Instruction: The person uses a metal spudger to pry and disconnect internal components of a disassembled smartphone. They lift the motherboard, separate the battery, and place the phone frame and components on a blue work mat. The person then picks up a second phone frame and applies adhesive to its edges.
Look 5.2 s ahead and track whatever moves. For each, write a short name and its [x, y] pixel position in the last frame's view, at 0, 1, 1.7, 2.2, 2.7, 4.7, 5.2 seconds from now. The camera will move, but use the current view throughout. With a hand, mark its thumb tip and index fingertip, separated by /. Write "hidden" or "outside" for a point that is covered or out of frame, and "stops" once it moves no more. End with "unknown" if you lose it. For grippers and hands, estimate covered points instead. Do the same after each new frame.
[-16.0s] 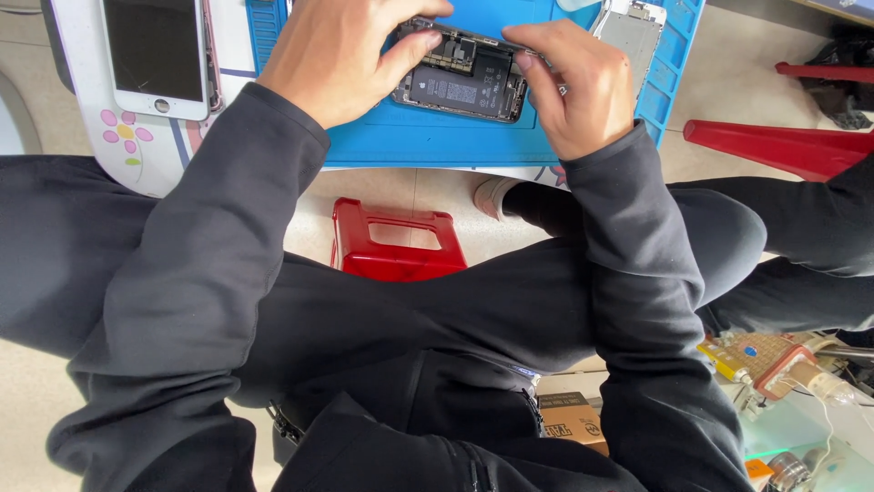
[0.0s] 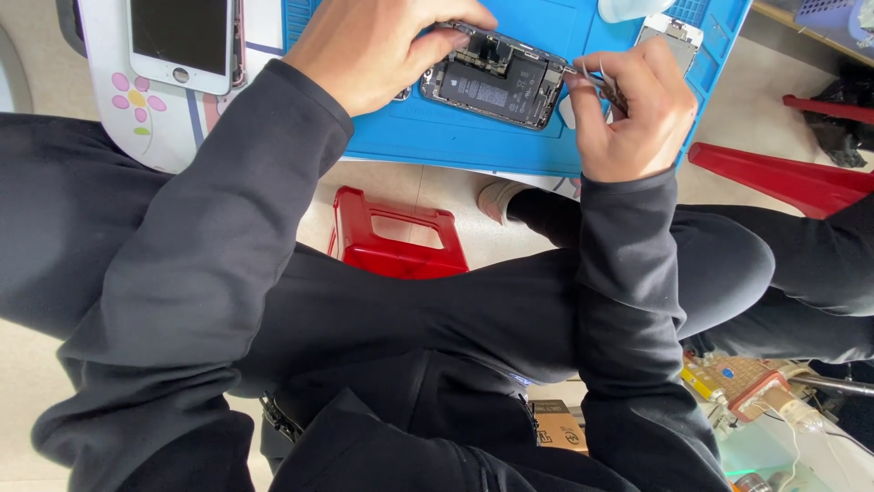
opened black phone body: [492, 83] [491, 82] [519, 86] [526, 80] [527, 82] hidden hidden
black phone display panel: [511, 44] [512, 45] [551, 58] [545, 50] [546, 50] [570, 27] [574, 24]
curved metal tweezers: [605, 89] [598, 92] [629, 87] [628, 91] [628, 87] [630, 71] [632, 71]
left hand: [460, 38]/[481, 17] [433, 92]/[446, 12] [491, 129]/[492, 19] [493, 121]/[488, 19] [495, 122]/[487, 20] unknown
right hand: [579, 67]/[579, 69] [571, 83]/[569, 74] [617, 80]/[604, 64] [616, 75]/[604, 61] [618, 73]/[607, 63] [612, 56]/[620, 63] [616, 55]/[622, 63]

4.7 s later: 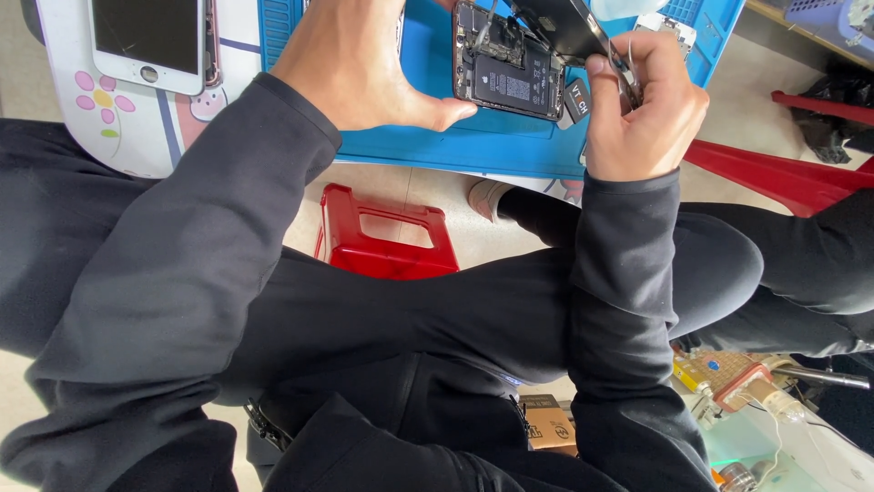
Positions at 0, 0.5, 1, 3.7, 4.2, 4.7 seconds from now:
black phone display panel: [560, 25] [564, 22] [513, 31] hidden [523, 53] hidden
curved metal tweezers: [621, 71] [623, 71] [604, 89] [486, 90] stops
right hand: [603, 56]/[611, 63] [607, 54]/[613, 63] [601, 71]/[590, 57] [481, 83]/[489, 77] stops

